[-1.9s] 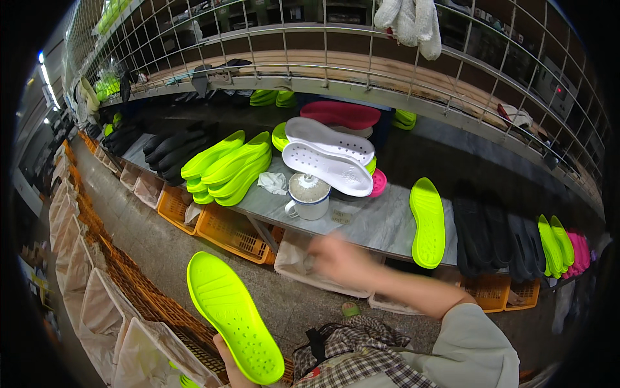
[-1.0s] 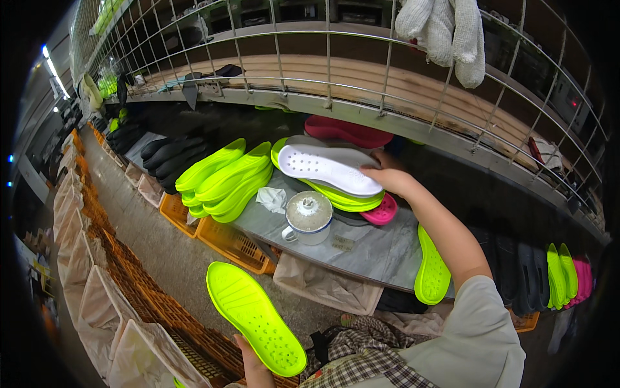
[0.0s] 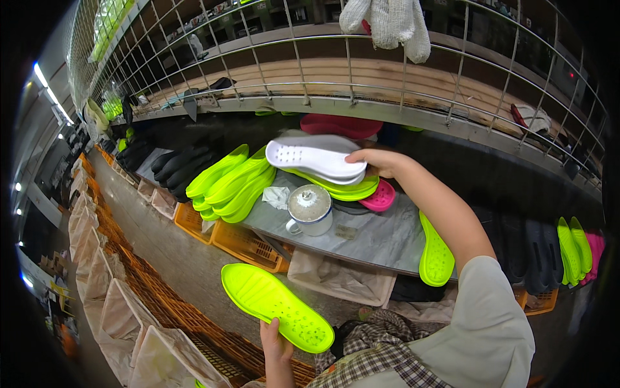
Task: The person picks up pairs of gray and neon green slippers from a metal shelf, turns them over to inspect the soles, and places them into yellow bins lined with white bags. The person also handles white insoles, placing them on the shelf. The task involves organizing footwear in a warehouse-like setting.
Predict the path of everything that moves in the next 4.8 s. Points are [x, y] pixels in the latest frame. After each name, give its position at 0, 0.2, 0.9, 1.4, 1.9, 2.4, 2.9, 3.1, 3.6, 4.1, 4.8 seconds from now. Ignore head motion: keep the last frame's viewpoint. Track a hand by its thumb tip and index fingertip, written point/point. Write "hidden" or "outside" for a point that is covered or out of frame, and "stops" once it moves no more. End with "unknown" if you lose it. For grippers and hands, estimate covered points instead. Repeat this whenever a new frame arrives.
neon green slipper sole: [277, 307] [273, 307] [274, 290] [274, 294] [262, 304] [250, 319] [202, 321] [193, 314] [195, 323] [199, 319] [203, 314]
pair of white insoles: [316, 158] [309, 166] [272, 303] [272, 306] [263, 315] [253, 329] [249, 331] [250, 332] [260, 343] [254, 329] [247, 310]
neon green slipper sole: [327, 181] [327, 181] [327, 181] [324, 161] [323, 166] [286, 221] [266, 250] [246, 304] [247, 321] [258, 326] [273, 341]
neon green slipper sole: [337, 193] [337, 193] [337, 193] [331, 189] [326, 199] [298, 251] [285, 276] [296, 328] [239, 284] [238, 296] [290, 245]
left hand: [274, 318]/[271, 303] [273, 318]/[263, 303] [264, 315]/[267, 297] [264, 319]/[261, 302] [253, 328]/[251, 311] [246, 346]/[235, 327] [241, 346]/[227, 331] [246, 335]/[225, 326] [247, 334]/[229, 335] [252, 331]/[243, 323] [266, 343]/[260, 335]
right hand: [346, 159]/[342, 160] [351, 180]/[336, 181] [348, 191]/[358, 166] [363, 160]/[361, 154] [389, 176]/[376, 177] [370, 223]/[353, 224] [352, 247]/[339, 241] [330, 294]/[322, 278] [331, 314]/[325, 295] [330, 320]/[324, 304] [370, 272]/[351, 268]

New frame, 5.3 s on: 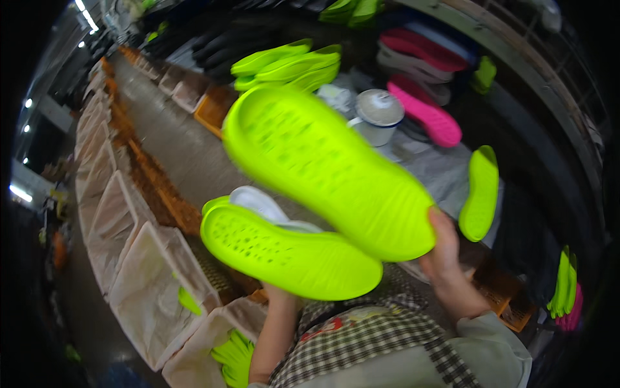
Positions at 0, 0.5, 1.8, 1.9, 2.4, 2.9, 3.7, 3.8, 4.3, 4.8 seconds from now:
neon green slipper sole: [215, 206] hidden [248, 198] [240, 205] [235, 211] [237, 207] [236, 207] [236, 209] [238, 207] [241, 205]
pair of white insoles: [266, 209] [260, 203] [252, 223] [246, 226] [285, 254] [288, 252] stops
neon green slipper sole: [291, 254] [277, 261] [335, 259] [330, 255] [352, 220] [395, 200] [402, 189] [421, 189] [447, 191] [450, 193]
neon green slipper sole: [327, 173] [296, 241] [290, 257] [284, 257] [286, 257] [287, 252] stops
left hand: [266, 254]/[266, 243] [264, 242]/[270, 229] [257, 235]/[281, 221] [254, 241]/[278, 227] [258, 251]/[278, 239] [263, 253]/[279, 242] [265, 255]/[274, 243] [266, 255]/[274, 243] [275, 250]/[278, 241] [280, 247]/[277, 238]
right hand: [429, 210]/[411, 205] [359, 254]/[360, 234] [287, 182]/[301, 145] [307, 206]/[324, 161] [383, 238]/[389, 189] [420, 210]/[402, 182] [413, 203]/[389, 185] [421, 200]/[386, 195] [449, 200]/[405, 191] [451, 200]/[408, 191]

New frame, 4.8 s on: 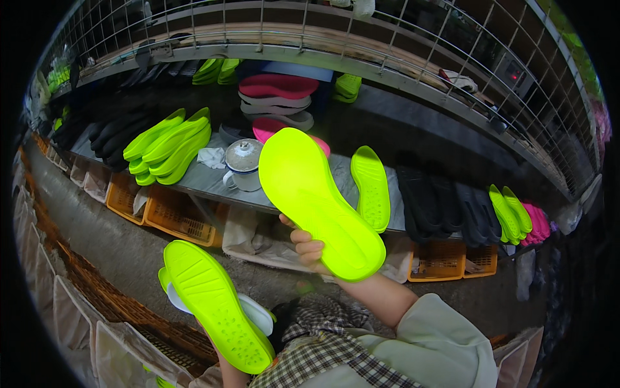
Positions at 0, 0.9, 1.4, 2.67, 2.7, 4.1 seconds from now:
neon green slipper sole: [165, 279] [161, 284] [146, 284] [174, 277] [175, 278] [169, 279]
pair of white insoles: [220, 307] [187, 281] [199, 293] [200, 286] [200, 286] [194, 296]
neon green slipper sole: [321, 205] [237, 278] [291, 246] [239, 270] [239, 271] [227, 291]
neon green slipper sole: [218, 307] [217, 291] [267, 253] [219, 287] [219, 288] [273, 242]
left hand: [211, 306]/[208, 300] [213, 295]/[175, 305] [199, 305]/[166, 307] [222, 301]/[182, 299] [223, 301]/[183, 300] [217, 298]/[193, 301]
right hand: [325, 210]/[282, 219] [249, 291]/[244, 262] [278, 242]/[244, 254] [255, 268]/[239, 253] [254, 270]/[238, 254] [282, 236]/[266, 236]

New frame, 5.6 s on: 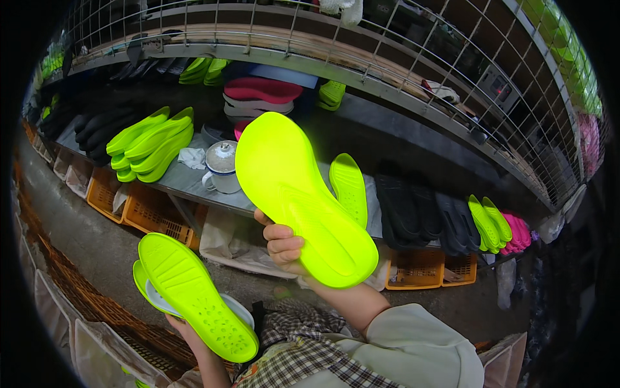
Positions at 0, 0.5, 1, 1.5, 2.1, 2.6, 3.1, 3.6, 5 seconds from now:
neon green slipper sole: [141, 279] [141, 278] [142, 276] [142, 275] [140, 276] [143, 278] [149, 283] [147, 283] [139, 266]
pair of white insoles: [199, 306] [199, 305] [198, 303] [198, 302] [198, 303] [200, 304] [171, 299] [175, 295] [188, 293]
neon green slipper sole: [198, 296] [198, 297] [198, 296] [197, 294] [197, 296] [197, 296] [212, 329] [210, 315] [249, 146]
neon green slipper sole: [303, 201] [312, 200] [311, 198] [307, 199] [306, 204] [280, 215] [205, 291] [216, 283] [265, 133]
left hand: [185, 305]/[167, 306] [184, 305]/[166, 305] [182, 303]/[166, 307] [182, 302]/[166, 302] [182, 303]/[166, 304] [187, 302]/[168, 301] [195, 303]/[172, 303] [199, 307]/[159, 306] [183, 304]/[174, 288]
right hand: [306, 202]/[255, 213] [316, 203]/[277, 217] [315, 211]/[277, 229] [308, 209]/[270, 221] [300, 207]/[264, 214] [272, 214]/[258, 218] [218, 272]/[221, 258] [218, 287]/[213, 267] [284, 122]/[284, 122]

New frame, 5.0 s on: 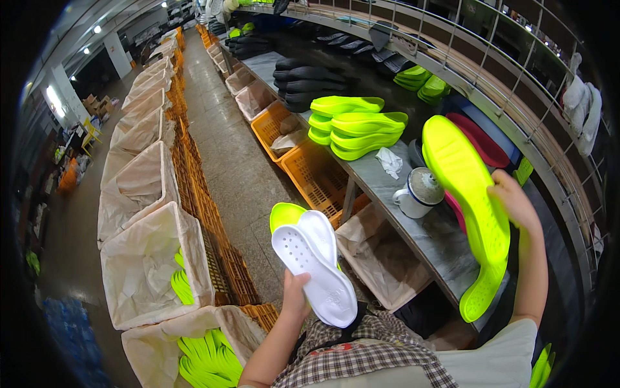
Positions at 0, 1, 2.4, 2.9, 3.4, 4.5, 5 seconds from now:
neon green slipper sole: [289, 219] [182, 223] [177, 90] [190, 61] [212, 45] [223, 43] [222, 43]
pair of white insoles: [315, 270] [203, 264] [184, 84] [196, 57] [217, 43] [227, 39] [227, 38]
neon green slipper sole: [463, 199] [411, 178] hidden hidden hidden hidden hidden
neon green slipper sole: [471, 189] [219, 241] [181, 104] [191, 68] [210, 50] [222, 44] [221, 44]
left hand: [306, 276]/[303, 255] [195, 268]/[213, 256] [174, 93]/[186, 99] [187, 58]/[194, 63] [208, 43]/[214, 47] [221, 45]/[224, 47] [219, 44]/[223, 48]
right hand: [490, 191]/[490, 189] [227, 255]/[234, 247] [197, 101]/[199, 100] [204, 67]/[206, 67] [221, 49]/[224, 51] [246, 46]/[252, 45] [249, 34]/[248, 37]

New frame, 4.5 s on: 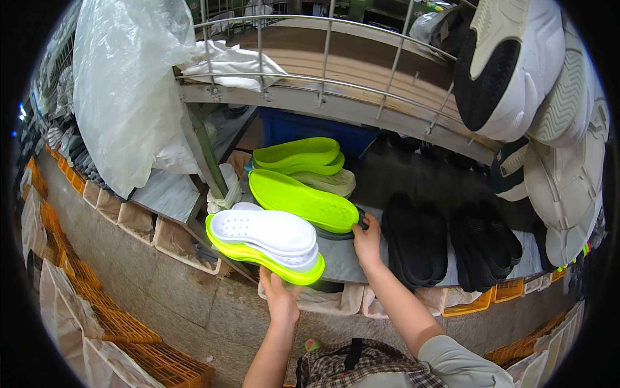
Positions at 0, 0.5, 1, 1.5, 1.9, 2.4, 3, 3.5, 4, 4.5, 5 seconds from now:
neon green slipper sole: [303, 201] [304, 200] [355, 185] [313, 229] [281, 274] [290, 266] [302, 146] [289, 147] [289, 147] [289, 147] hidden
left hand: [273, 272]/[265, 264] [271, 275]/[266, 267] [263, 272]/[253, 264] [309, 293]/[283, 265] [305, 288]/[288, 265] [313, 301]/[289, 274] [289, 329]/[282, 317] [291, 312]/[282, 300] [318, 320]/[312, 311] [470, 346]/[463, 353] [519, 334]/[515, 337]
right hand: [355, 226]/[365, 215] [354, 191]/[353, 201] [408, 206]/[398, 208] [392, 270]/[388, 237] [359, 328]/[363, 294] [371, 302]/[375, 271] [344, 128]/[344, 135] [332, 226]/[338, 216] [338, 240]/[343, 224] [510, 339]/[503, 342] [531, 343]/[532, 339]

